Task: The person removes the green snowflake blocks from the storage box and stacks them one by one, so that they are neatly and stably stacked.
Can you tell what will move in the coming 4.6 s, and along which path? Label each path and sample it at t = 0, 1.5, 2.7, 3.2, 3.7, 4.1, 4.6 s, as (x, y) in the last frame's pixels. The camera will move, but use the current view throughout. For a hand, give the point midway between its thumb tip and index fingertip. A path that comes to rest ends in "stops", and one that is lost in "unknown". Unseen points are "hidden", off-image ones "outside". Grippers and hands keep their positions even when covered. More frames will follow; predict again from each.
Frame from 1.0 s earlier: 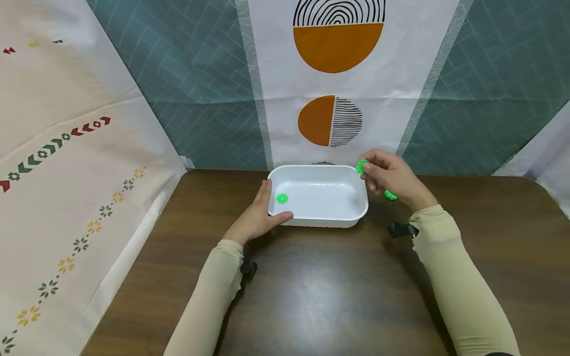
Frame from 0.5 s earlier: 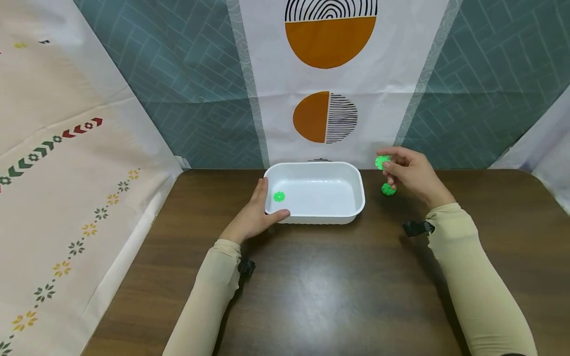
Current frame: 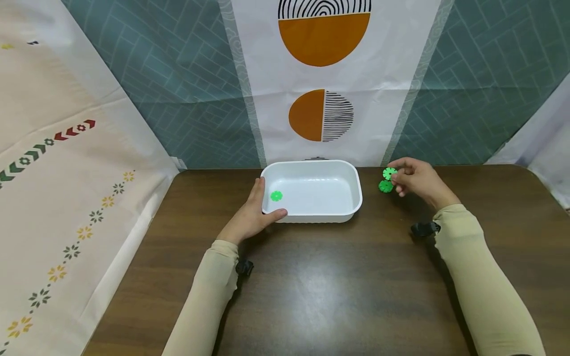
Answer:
green snowflake block: (389, 173) (386, 183) stops
right hand: (388, 171) (386, 179) (385, 179) (391, 168) (377, 149) (349, 141) (303, 154)

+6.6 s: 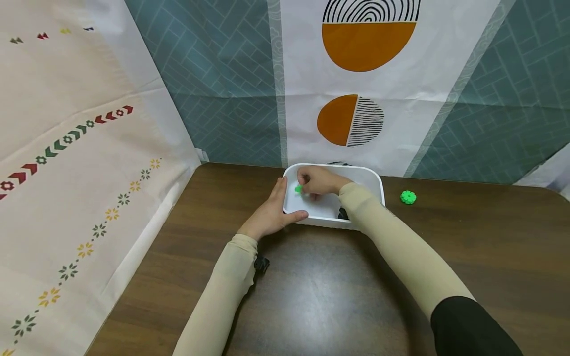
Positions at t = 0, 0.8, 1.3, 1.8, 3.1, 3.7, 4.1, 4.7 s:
green snowflake block: (300, 190) (319, 162) (361, 162) (392, 159) (411, 191) stops
right hand: (300, 189) (317, 166) (355, 162) (387, 158) (409, 189) stops

